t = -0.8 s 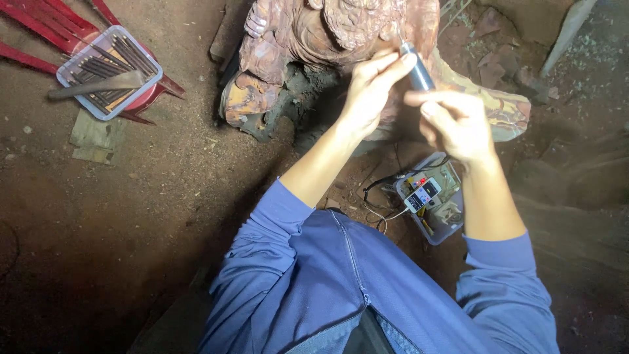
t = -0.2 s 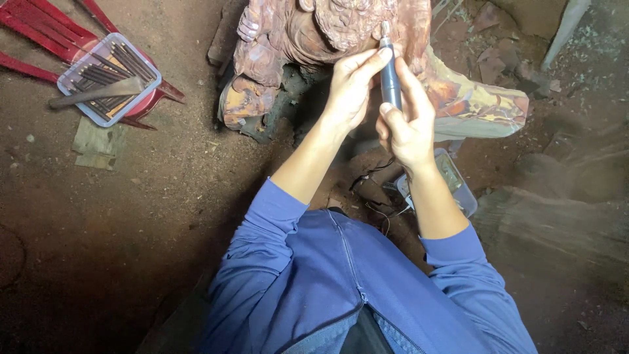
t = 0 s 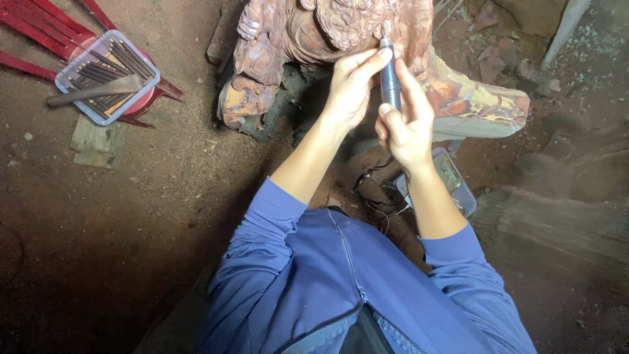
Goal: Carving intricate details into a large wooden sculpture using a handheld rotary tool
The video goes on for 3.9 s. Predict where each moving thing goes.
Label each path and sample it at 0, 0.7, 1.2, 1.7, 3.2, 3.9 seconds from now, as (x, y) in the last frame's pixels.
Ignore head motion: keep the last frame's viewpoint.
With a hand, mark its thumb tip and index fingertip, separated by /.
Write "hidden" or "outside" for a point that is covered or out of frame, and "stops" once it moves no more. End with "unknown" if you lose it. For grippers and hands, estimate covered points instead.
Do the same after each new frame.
dark gray handheld rotary tool: (389, 75) (387, 78) (388, 76) (387, 78) (389, 78) (377, 81)
right hand: (385, 104)/(400, 61) (380, 104)/(397, 64) (382, 101)/(397, 62) (380, 102)/(396, 63) (381, 105)/(398, 66) (366, 106)/(389, 68)

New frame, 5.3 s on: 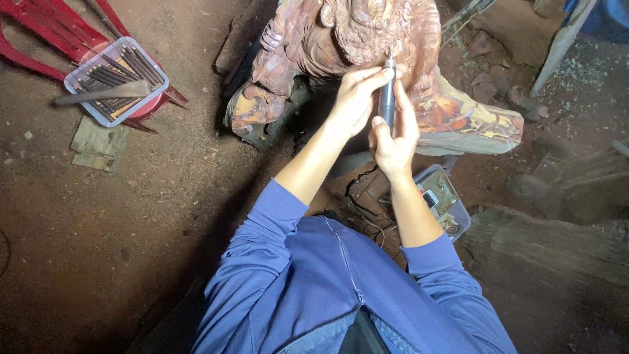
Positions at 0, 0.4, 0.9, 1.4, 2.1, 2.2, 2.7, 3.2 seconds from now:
dark gray handheld rotary tool: (387, 96) (388, 97) (417, 104) (434, 84) (434, 79) (435, 79) (437, 76) (434, 82)
left hand: (390, 74)/(400, 68) (392, 73)/(400, 67) (410, 81)/(417, 83) (409, 67)/(416, 56) stops
right hand: (375, 117)/(398, 83) (379, 118)/(399, 84) (412, 126)/(420, 89) (442, 104)/(431, 69) (443, 100)/(431, 64) (442, 99)/(431, 64) (448, 100)/(433, 62) (444, 105)/(431, 67)

